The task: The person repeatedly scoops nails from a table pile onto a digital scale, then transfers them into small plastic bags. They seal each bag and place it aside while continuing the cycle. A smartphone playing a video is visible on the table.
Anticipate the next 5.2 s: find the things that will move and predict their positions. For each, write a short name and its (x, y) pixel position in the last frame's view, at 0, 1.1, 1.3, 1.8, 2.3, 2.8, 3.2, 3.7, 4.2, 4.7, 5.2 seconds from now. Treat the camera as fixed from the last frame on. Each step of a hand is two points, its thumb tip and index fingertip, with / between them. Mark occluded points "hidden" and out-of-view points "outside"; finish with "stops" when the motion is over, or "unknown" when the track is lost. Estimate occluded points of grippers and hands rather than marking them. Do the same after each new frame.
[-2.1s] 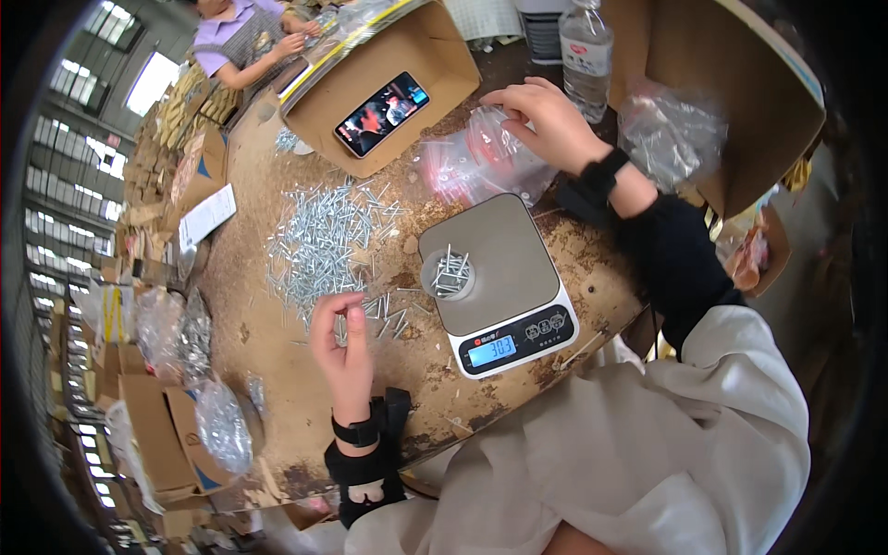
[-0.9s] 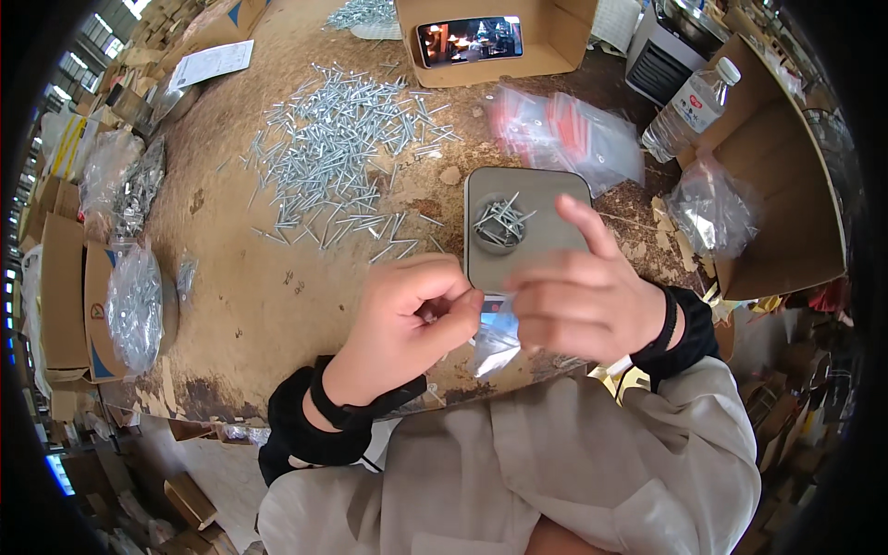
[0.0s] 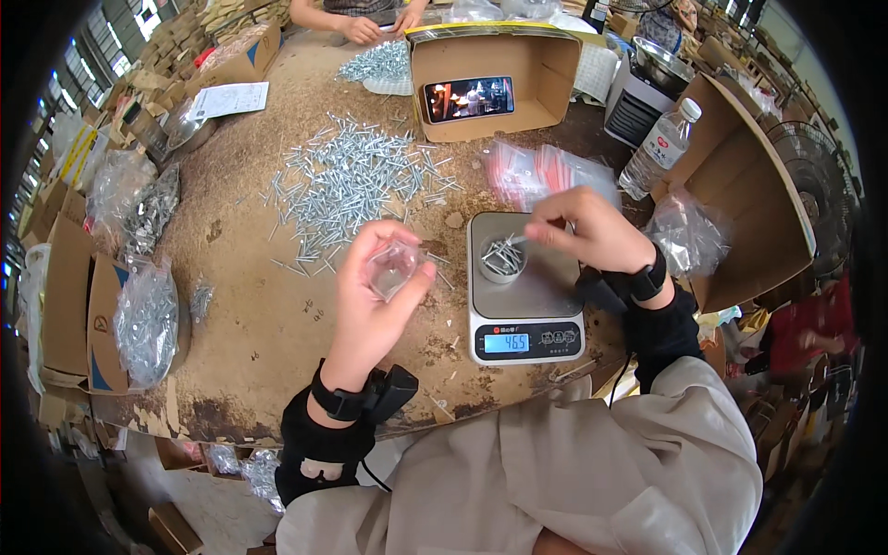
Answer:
small translucent gray cup: (502, 259) (514, 255) (557, 236) (558, 242) (539, 261) (547, 255) (539, 261) (563, 298) (558, 299) (533, 259) (525, 259)
small clear zip bag: (394, 269) (375, 283) (378, 282) (377, 284) (379, 287) (380, 288) (395, 298) (510, 318) (513, 328) (499, 324) (538, 341)
bunch of silver nails: (504, 257) (512, 256) (556, 238) (558, 244) (538, 262) (547, 256) (539, 261) (523, 311) (515, 326) (501, 320) (539, 339)
left hand: (432, 265)/(410, 241) (416, 272)/(393, 255) (417, 271)/(396, 252) (419, 273)/(399, 254) (418, 278)/(401, 259) (423, 281)/(403, 260) (435, 291)/(419, 274) (551, 336)/(531, 287) (555, 347)/(547, 288) (536, 325)/(521, 301) (555, 350)/(548, 282)
right hand: (523, 227)/(529, 224) (525, 285)/(487, 211) (568, 262)/(541, 171) (567, 273)/(539, 202) (552, 287)/(521, 220) (577, 298)/(544, 204) (551, 292)/(520, 217) (555, 329)/(520, 239) (555, 343)/(520, 241) (535, 294)/(520, 217) (546, 341)/(552, 330)

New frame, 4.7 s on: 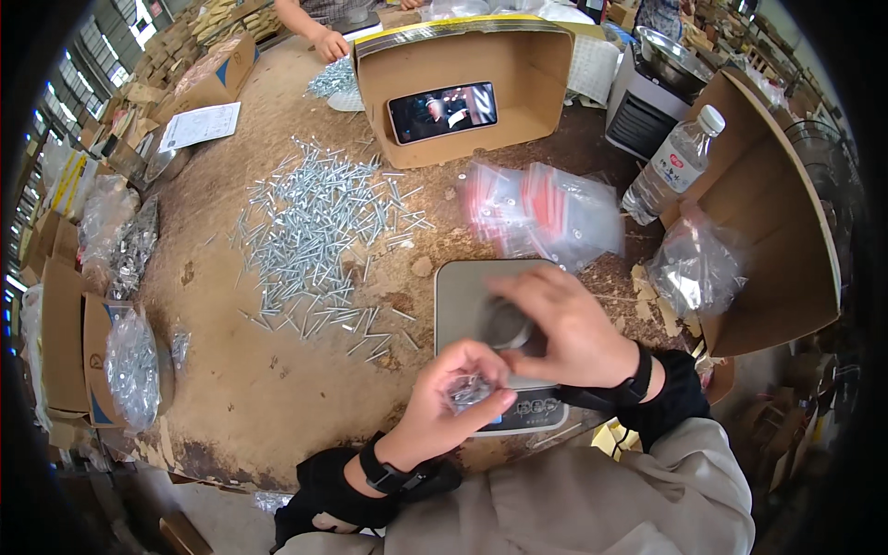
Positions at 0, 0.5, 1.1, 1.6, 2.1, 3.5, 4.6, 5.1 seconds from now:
small translucent gray cup: (511, 326) (501, 324) (501, 324) (501, 324) (501, 324) (411, 239) (364, 270) (480, 308)
small clear zip bag: (470, 394) (510, 425) (516, 415) (520, 433) (180, 356) stops
bunch of silver nails: (470, 394) (508, 427) (514, 435) (519, 442) (179, 358) stops
bunch of silver nails: hidden hidden hidden hidden hidden hidden (339, 267) (471, 309)
left hand: (511, 400)/(494, 375) (527, 436)/(522, 364) (515, 431)/(511, 424) (477, 429)/(473, 424) (169, 373)/(168, 361) (352, 297)/(349, 278) (329, 260)/(324, 250) (342, 270)/(332, 253)
right hand: (513, 363)/(495, 275) (515, 430)/(523, 419) (519, 427)/(520, 411) (552, 423)/(556, 412) (551, 344)/(560, 334) (427, 263)/(392, 220) (375, 308)/(340, 239) (496, 336)/(456, 272)

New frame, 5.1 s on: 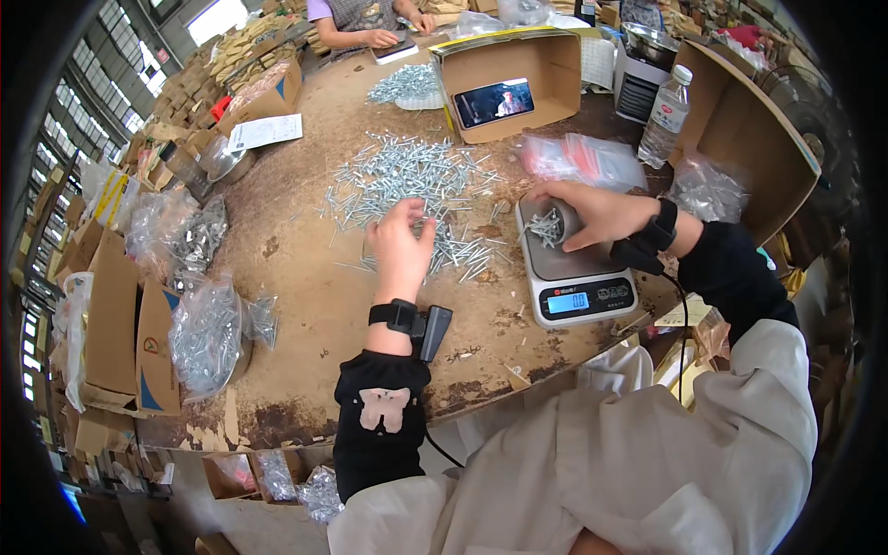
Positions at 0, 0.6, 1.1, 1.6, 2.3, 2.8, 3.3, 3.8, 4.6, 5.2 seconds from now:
small translucent gray cup: (552, 226) (562, 230) (572, 229) stops
small clear zip bag: hidden hidden hidden (604, 175) (610, 166) (601, 178) (571, 285) (584, 291) (521, 259) (501, 233)
bunch of silver nails: (545, 228) (553, 230) (568, 226) stops
left hand: (432, 221)/(423, 208) (465, 230)/(461, 220) (475, 240)/(472, 235) (471, 245)/(467, 237) (504, 294)/(505, 268) (519, 271)/(503, 238) (568, 331)/(565, 314) (559, 319)/(555, 322) (558, 279)/(541, 243) (535, 242)/(497, 192)
right hand: (567, 250)/(530, 201) (580, 240)/(550, 205) (598, 245)/(590, 217) (603, 172)/(612, 169) (614, 155)/(603, 140) (617, 200)/(604, 191) (595, 290)/(575, 284) (601, 311)/(581, 309) (596, 246)/(567, 188) (590, 255)/(546, 180)

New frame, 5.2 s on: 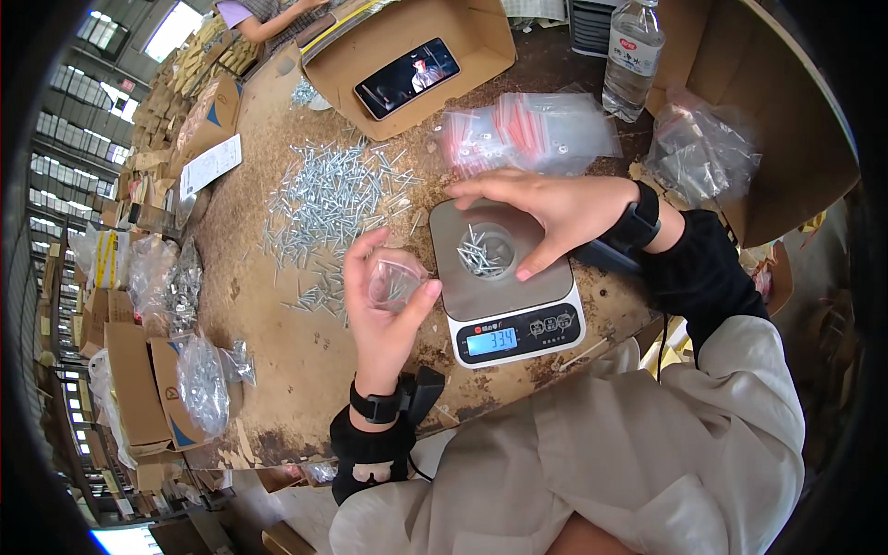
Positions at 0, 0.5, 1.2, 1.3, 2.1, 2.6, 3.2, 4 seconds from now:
small translucent gray cup: (488, 251) (485, 265) (509, 277) (508, 266) (487, 204) (487, 204) (487, 204) (487, 219)
small clear zip bag: (393, 282) (444, 286) (476, 293) (476, 293) (460, 292) (489, 290) (501, 296) (237, 353)
bunch of silver nails: (477, 253) (467, 268) (479, 297) (485, 304) (462, 305) (491, 298) (524, 301) (237, 353)
left hand: (438, 282)/(384, 229) (473, 296)/(456, 249) (538, 320)/(518, 260) (539, 318)/(520, 264) (510, 328)/(457, 248) (498, 314)/(485, 301) (487, 328)/(476, 322) (250, 337)/(237, 330)
right hand: (525, 273)/(452, 189) (503, 295)/(434, 227) (504, 307)/(458, 230) (506, 289)/(459, 218) (502, 320)/(492, 306) (508, 308)/(504, 287) (511, 317)/(518, 303) (514, 252)/(487, 203)

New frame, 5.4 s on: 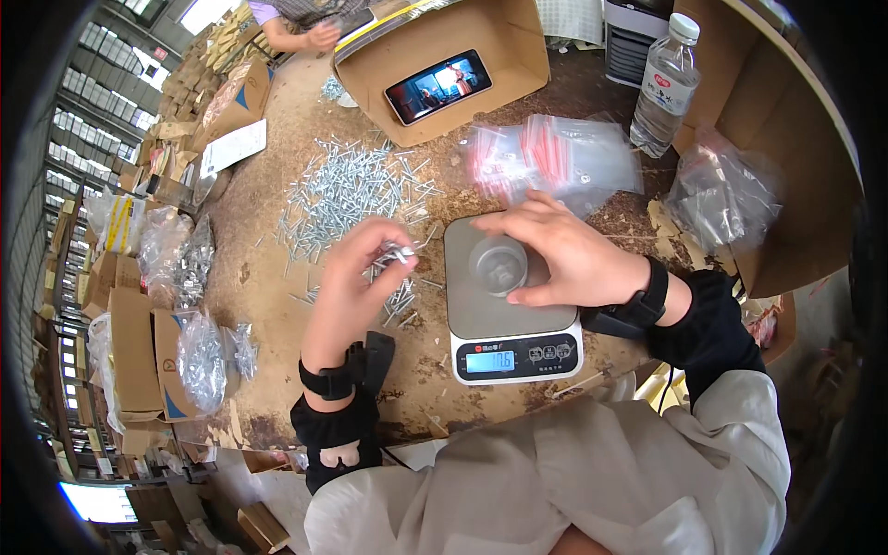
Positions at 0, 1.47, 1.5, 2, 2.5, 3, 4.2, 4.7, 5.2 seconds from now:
small clear zip bag: hidden (580, 145) (580, 144) (575, 147) (555, 179) (521, 320) (495, 381) (443, 280) (354, 274)
bunch of silver nails: (393, 257) (500, 281) stops
left hand: (413, 264)/(409, 247) (373, 252)/(369, 245) (385, 254)/(380, 247) (486, 292)/(470, 259) (391, 257)/(369, 226) (512, 383)/(493, 343) (521, 398)/(515, 338) (471, 272)/(451, 270) (381, 247)/(373, 244)
right hand: (516, 297)/(484, 229) (593, 128)/(602, 131) (593, 127)/(601, 130) (589, 127)/(597, 128) (575, 169)/(580, 168) (532, 321)/(565, 298) (537, 388)/(535, 386) (531, 295)/(515, 269) (534, 279)/(522, 259)

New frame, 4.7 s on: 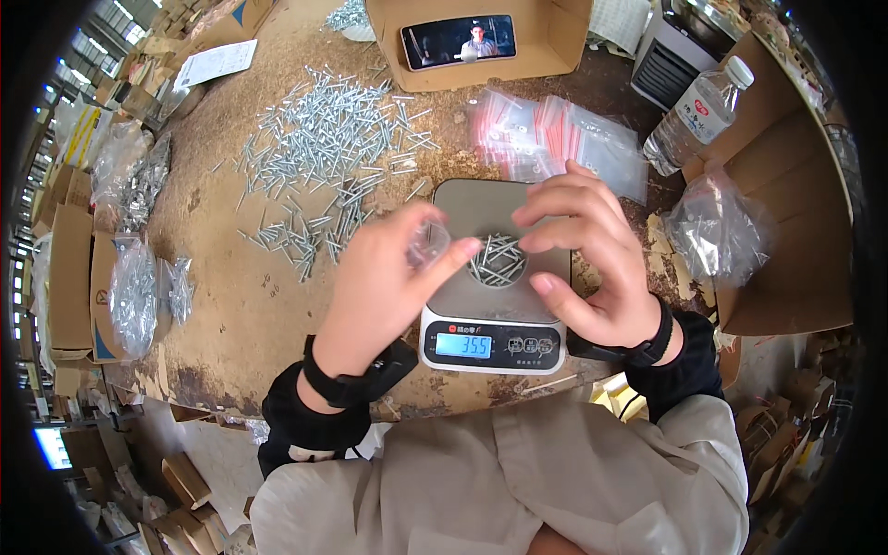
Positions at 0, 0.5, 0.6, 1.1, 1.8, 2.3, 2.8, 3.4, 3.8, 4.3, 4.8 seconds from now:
small translucent gray cup: (497, 259) (497, 259) (497, 259) (497, 259) (531, 318) (511, 306) (506, 287) (533, 299) (537, 292) (559, 274) (523, 238)
small clear zip bag: (427, 244) (324, 217) (299, 208) (368, 252) (490, 309) (472, 300) (364, 306) (492, 297) (500, 297) (509, 294) (494, 296)
bunch of silver nails: (495, 259) (495, 259) (495, 259) (495, 259) (507, 304) (496, 293) (486, 283) (495, 297) (501, 297) (508, 294) (493, 293)
left hand: (463, 242)/(437, 235) (364, 191)/(354, 185) (346, 190)/(320, 160) (431, 272)/(396, 198) (530, 344)/(518, 276) (524, 331)/(515, 255) (454, 291)/(473, 179) (542, 344)/(498, 191) (552, 337)/(518, 196) (539, 326)/(515, 202) (539, 328)/(500, 199)
right hand: (539, 282)/(532, 248) (542, 264)/(538, 239) (546, 261)/(544, 233) (520, 288)/(515, 179) (500, 348)/(494, 246) (496, 341)/(493, 239) (504, 330)/(482, 229) (508, 355)/(497, 227) (518, 356)/(511, 223) (580, 276)/(527, 200) (533, 304)/(515, 272)

